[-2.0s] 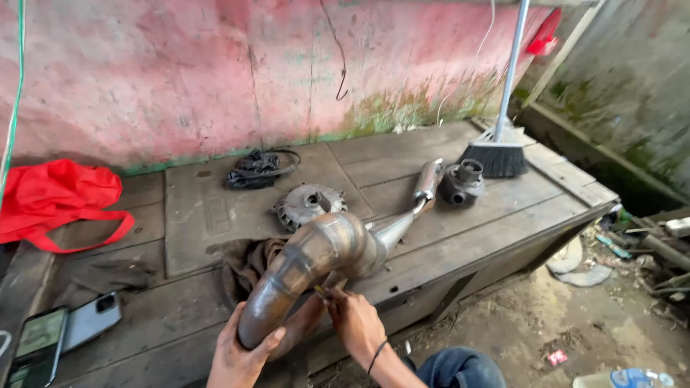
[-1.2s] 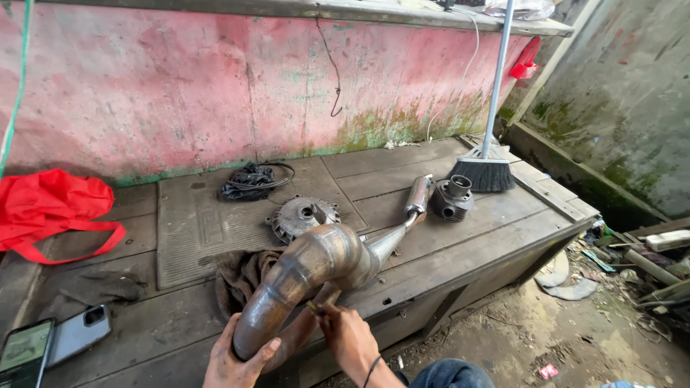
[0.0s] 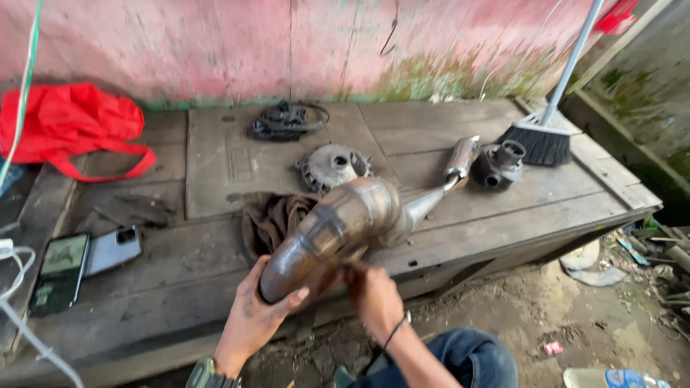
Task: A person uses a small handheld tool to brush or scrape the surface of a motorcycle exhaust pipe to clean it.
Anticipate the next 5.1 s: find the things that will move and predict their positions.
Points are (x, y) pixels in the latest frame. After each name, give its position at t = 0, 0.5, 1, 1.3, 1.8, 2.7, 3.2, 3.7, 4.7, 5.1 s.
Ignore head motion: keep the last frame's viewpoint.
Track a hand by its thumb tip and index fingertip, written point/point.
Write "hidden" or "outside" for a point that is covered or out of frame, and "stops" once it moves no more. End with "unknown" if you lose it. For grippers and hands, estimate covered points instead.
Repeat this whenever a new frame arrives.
small yellow-handled wire brush: (350, 266) (342, 274) (338, 277) (344, 268) (346, 271) (351, 275) (354, 279) (350, 269) hidden hidden
left hand: (305, 289)/(284, 262) (308, 295)/(289, 268) (307, 298)/(290, 268) (314, 295)/(292, 269) (309, 295)/(291, 269) (306, 300)/(287, 266) (307, 296)/(290, 267) (315, 296)/(295, 272) (305, 298)/(291, 268) (305, 297)/(289, 268)
right hand: (358, 277)/(342, 274) (346, 282)/(342, 278) (343, 286)/(338, 284) (345, 274)/(340, 273) (340, 265)/(349, 270) (354, 286)/(349, 279) (354, 285)/(350, 278) (349, 276)/(344, 273) (343, 271)/(342, 273) (341, 267)/(344, 268)

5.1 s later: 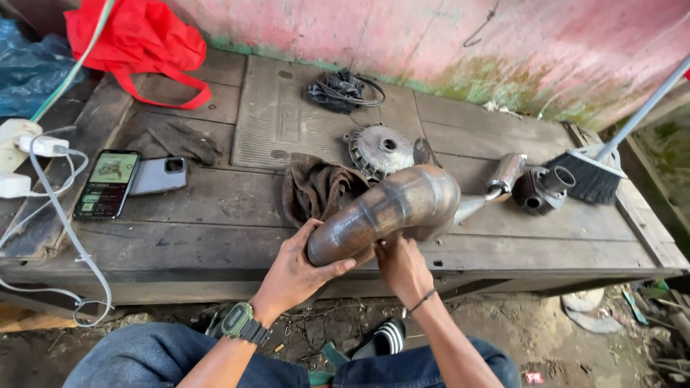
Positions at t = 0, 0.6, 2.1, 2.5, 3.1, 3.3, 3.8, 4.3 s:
small yellow-handled wire brush: hidden (369, 268) (377, 267) (387, 263) (374, 268) (383, 265) (385, 249) (360, 259)
left hand: (353, 263)/(338, 233) (352, 268)/(340, 235) (353, 254)/(323, 218) (351, 259)/(323, 218) (354, 259)/(320, 216) (354, 262)/(331, 227) (355, 264)/(332, 232) (360, 264)/(338, 238)
right hand: (377, 245)/(377, 247) (365, 272)/(362, 266) (374, 271)/(364, 278) (378, 268)/(372, 270) (369, 272)/(361, 279) (377, 262)/(376, 259) (385, 260)/(376, 262) (365, 269)/(359, 269)

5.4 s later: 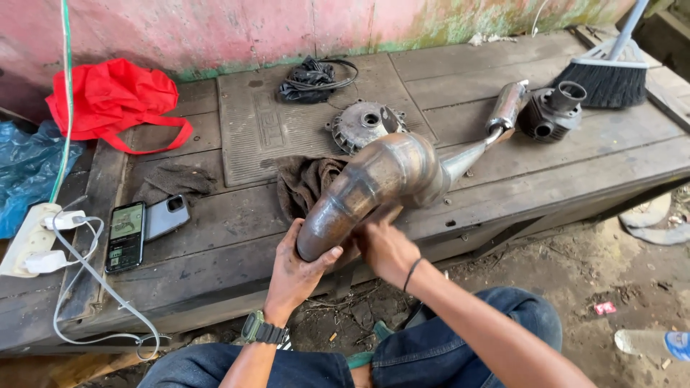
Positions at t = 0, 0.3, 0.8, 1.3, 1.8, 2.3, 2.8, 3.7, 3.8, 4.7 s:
small yellow-handled wire brush: (369, 225) (373, 220) (368, 249) (386, 247) (370, 252) (382, 224) (377, 237) (370, 256) (365, 276) (405, 224)
left hand: (348, 250)/(324, 233) (344, 249)/(321, 233) (341, 249)/(312, 223) (337, 252)/(315, 222) (339, 249)/(321, 221) (341, 251)/(322, 223) (349, 251)/(326, 226) (343, 245)/(327, 220) (343, 245)/(326, 221) (338, 247)/(319, 221)
right hand: (363, 242)/(364, 244) (376, 235)/(374, 236) (371, 260)/(365, 262) (380, 250)/(379, 241) (371, 256)/(363, 247) (385, 233)/(375, 223) (378, 219)/(381, 223) (384, 261)/(368, 241) (369, 277)/(354, 238) (401, 231)/(402, 230)

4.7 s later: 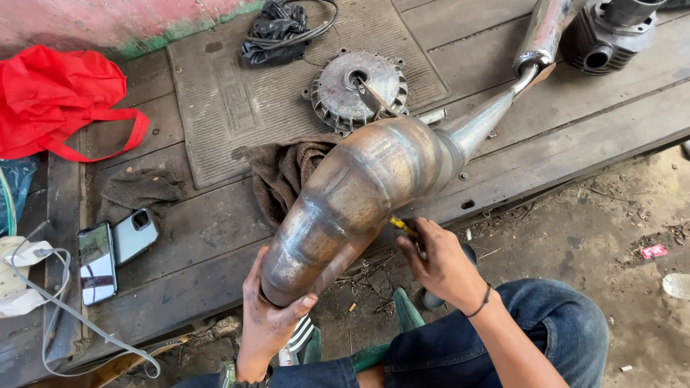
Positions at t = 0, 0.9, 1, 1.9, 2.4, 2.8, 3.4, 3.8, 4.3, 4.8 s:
small yellow-handled wire brush: (406, 230) (373, 243) (382, 234) (374, 243) (369, 257) (363, 256) (361, 258) (382, 232) (372, 241) (361, 258)
left hand: (313, 292)/(292, 248) (315, 294)/(296, 249) (316, 294)/(297, 250) (324, 307)/(304, 255) (323, 315)/(274, 250) (320, 311)/(273, 246) (320, 308)/(275, 247) (316, 302)/(278, 245) (315, 303)/(271, 249) (319, 297)/(273, 248)
right hand: (401, 240)/(404, 237) (376, 253)/(384, 263) (381, 250)/(384, 259) (376, 254)/(379, 262) (372, 268)/(374, 273) (366, 267)/(370, 273) (365, 270)/(371, 277) (384, 242)/(394, 254) (377, 253)/(381, 259) (363, 269)/(368, 274)

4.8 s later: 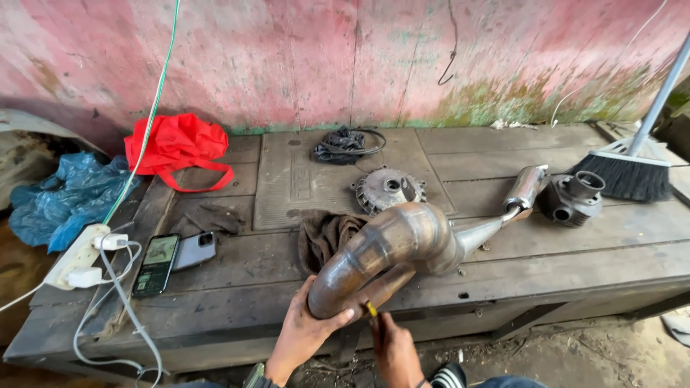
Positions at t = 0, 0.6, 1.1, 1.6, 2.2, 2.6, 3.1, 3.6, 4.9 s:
small yellow-handled wire brush: (373, 314) (387, 303) (376, 311) (378, 314) (377, 315) (393, 298) (372, 322) (388, 317) (391, 300)
left hand: (351, 310)/(315, 276) (351, 311)/(327, 275) (353, 312)/(325, 276) (349, 313)/(317, 275) (350, 309)/(334, 282) (349, 311)/(323, 276) (350, 310)/(330, 279) (351, 309)/(333, 282) (351, 310)/(326, 274)
right hand: (373, 323)/(375, 330) (383, 317)/(389, 327) (379, 317)/(383, 328) (388, 320)/(384, 321) (376, 321)/(371, 331) (385, 309)/(377, 319) (371, 323)/(364, 335) (386, 318)/(378, 326) (386, 310)/(380, 323)

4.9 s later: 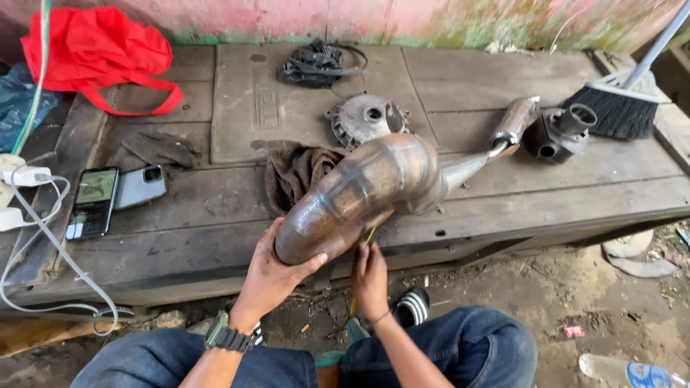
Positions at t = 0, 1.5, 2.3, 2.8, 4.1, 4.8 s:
small yellow-handled wire brush: (368, 240) (369, 265) (374, 270) (374, 239) (360, 238) (361, 235)
left hand: (324, 255)/(297, 214) (323, 258)/(306, 228) (323, 259)/(307, 229) (324, 260)/(306, 233) (320, 259)/(306, 231) (309, 256)/(298, 221)
right hand: (361, 250)/(355, 263) (373, 241)/(354, 257) (380, 244)/(373, 271) (373, 251)/(368, 245) (361, 247)/(349, 236) (356, 242)/(356, 226)

